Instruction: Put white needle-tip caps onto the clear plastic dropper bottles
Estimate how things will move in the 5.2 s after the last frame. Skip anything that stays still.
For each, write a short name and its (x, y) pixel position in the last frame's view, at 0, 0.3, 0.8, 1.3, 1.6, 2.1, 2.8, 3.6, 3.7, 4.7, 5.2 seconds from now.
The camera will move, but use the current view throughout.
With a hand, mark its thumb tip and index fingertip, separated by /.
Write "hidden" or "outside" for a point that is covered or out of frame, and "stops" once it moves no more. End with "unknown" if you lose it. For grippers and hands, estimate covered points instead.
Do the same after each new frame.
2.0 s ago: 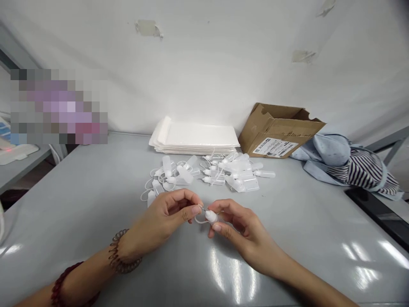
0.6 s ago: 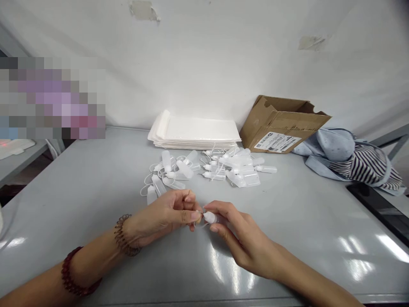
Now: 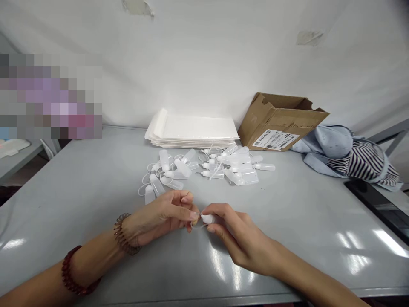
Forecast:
clear dropper bottle with white cap: (210, 219) (209, 220) (208, 220) (188, 173) (194, 166) stops
clear dropper bottle with white cap: (233, 177) (233, 177) (233, 177) (234, 176) (234, 175) (234, 175) (222, 192) (216, 208) (217, 201) stops
left hand: (199, 215)/(185, 207) (199, 218)/(182, 206) (200, 217)/(186, 208) (175, 169)/(171, 168) (169, 167)/(167, 162) (171, 170)/(169, 169) (189, 187)/(192, 181) (191, 191)/(194, 191) (193, 192)/(193, 195) (195, 196)/(195, 197) (195, 197)/(195, 199)
right hand: (214, 228)/(200, 215) (213, 228)/(200, 217) (211, 228)/(202, 218) (226, 191)/(223, 179) (232, 180)/(223, 171) (235, 178)/(226, 173) (228, 194)/(231, 191) (226, 196)/(226, 204) (227, 192)/(228, 199) stops

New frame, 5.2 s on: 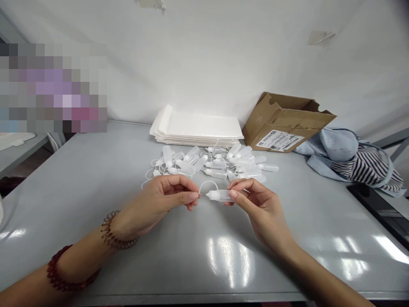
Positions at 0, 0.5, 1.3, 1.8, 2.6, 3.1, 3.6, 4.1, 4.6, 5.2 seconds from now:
clear dropper bottle with white cap: (222, 196) (222, 195) (220, 199) (223, 205) (233, 197) (231, 200) (230, 201) (231, 202) (230, 205) (230, 207)
left hand: (200, 194)/(200, 195) (201, 194)/(199, 196) (200, 197)/(194, 197) (209, 208)/(200, 211) (211, 205)/(213, 207) (210, 206)/(211, 216) (210, 210)/(213, 217) (207, 211)/(213, 219) (209, 216)/(215, 224) (210, 217)/(216, 227)
right hand: (232, 193)/(234, 195) (232, 191)/(236, 195) (230, 202)/(231, 202) (231, 205)/(225, 207) (236, 196)/(230, 192) (233, 199)/(228, 196) (233, 202)/(227, 197) (231, 205)/(226, 200) (230, 206)/(223, 202) (232, 209)/(224, 206)

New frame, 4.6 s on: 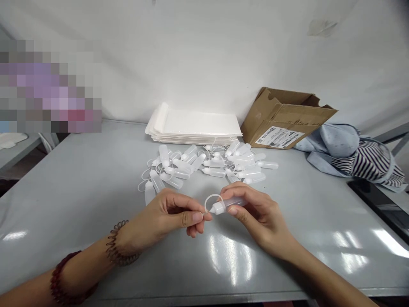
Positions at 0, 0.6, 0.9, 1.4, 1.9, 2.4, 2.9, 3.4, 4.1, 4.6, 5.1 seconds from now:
clear dropper bottle with white cap: (228, 206) (228, 207) (228, 206) (224, 203) (198, 177) (186, 172) stops
clear dropper bottle with white cap: hidden hidden hidden hidden hidden (243, 161) (244, 165) (231, 189) (219, 200) (223, 201) (224, 204)
left hand: (206, 216)/(213, 225) (208, 218)/(214, 228) (209, 219)/(214, 230) (201, 209)/(206, 219) (184, 177)/(181, 193) (180, 169)/(187, 176) (193, 184)/(194, 196) (196, 190)/(200, 186) (201, 208)/(200, 217) (200, 205)/(203, 212) (200, 206)/(204, 212)
right hand: (228, 206)/(221, 202) (230, 209)/(222, 206) (230, 208)/(222, 205) (226, 206)/(219, 201) (263, 162)/(259, 159) (240, 172)/(234, 170) (247, 173)/(243, 177) (234, 188)/(242, 193) (222, 202)/(219, 197) (227, 203)/(223, 199) (226, 205)/(222, 203)

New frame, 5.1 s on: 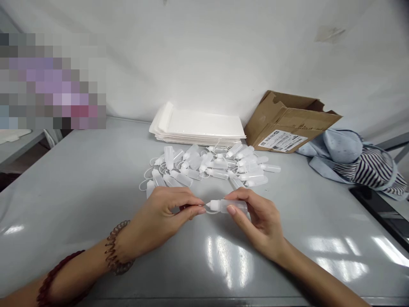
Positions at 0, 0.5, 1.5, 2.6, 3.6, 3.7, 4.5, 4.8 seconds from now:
clear dropper bottle with white cap: (228, 206) (229, 211) (222, 200) (220, 205) (218, 202) (217, 203) (220, 202) (222, 204)
left hand: (203, 207)/(207, 214) (203, 210)/(209, 215) (199, 199)/(205, 193) (200, 201)/(201, 212) (201, 193)/(193, 211) (203, 196)/(194, 214) (203, 194)/(211, 209) (204, 196)/(213, 211)
right hand: (230, 207)/(226, 205) (229, 210)/(226, 210) (225, 201)/(222, 200) (224, 210)/(217, 203) (223, 207)/(218, 202) (222, 209)/(216, 204) (226, 208)/(220, 202) (229, 210)/(223, 205)

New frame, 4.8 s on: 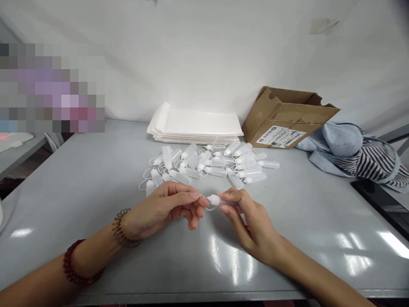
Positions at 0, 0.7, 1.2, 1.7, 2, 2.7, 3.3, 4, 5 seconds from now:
clear dropper bottle with white cap: (219, 200) (218, 206) (218, 209) (217, 209) (183, 152) (182, 163) stops
clear dropper bottle with white cap: hidden hidden hidden (250, 171) (250, 171) (251, 172) (226, 196) (218, 206) (216, 204)
left hand: (200, 194)/(209, 207) (201, 202)/(208, 217) (203, 207)/(207, 222) (204, 202)/(200, 225) (164, 160)/(167, 168) (168, 164)/(166, 147) (194, 195)/(202, 189) (199, 203)/(215, 203) (199, 202)/(214, 200)
right hand: (226, 207)/(219, 202) (227, 214)/(220, 212) (228, 216)/(220, 216) (222, 216)/(214, 207) (242, 181)/(239, 174) (248, 175)/(241, 172) (226, 199)/(212, 195) (223, 207)/(208, 205) (223, 214)/(209, 200)

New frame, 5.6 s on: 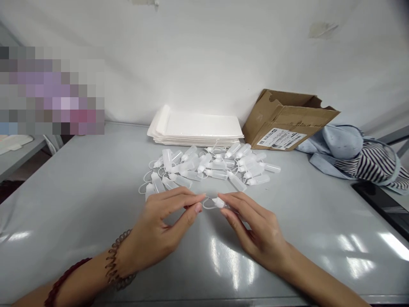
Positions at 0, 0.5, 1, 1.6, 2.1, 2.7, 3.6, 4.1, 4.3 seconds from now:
clear dropper bottle with white cap: (221, 203) (220, 206) (219, 208) (218, 209) (218, 209) (216, 210) (217, 212) (220, 213) (220, 216)
left hand: (199, 206)/(212, 201) (200, 208)/(214, 205) (200, 204)/(206, 205) (201, 207)/(207, 209) (202, 206)/(207, 210) (201, 207)/(207, 213) (200, 211)/(207, 219) (204, 202)/(210, 213) (207, 205)/(209, 215)
right hand: (227, 213)/(215, 199) (225, 216)/(214, 201) (225, 218)/(214, 203) (225, 219)/(214, 203) (224, 219)/(211, 204) (222, 218)/(211, 204) (224, 222)/(211, 207) (228, 223)/(215, 207) (229, 225)/(215, 209)

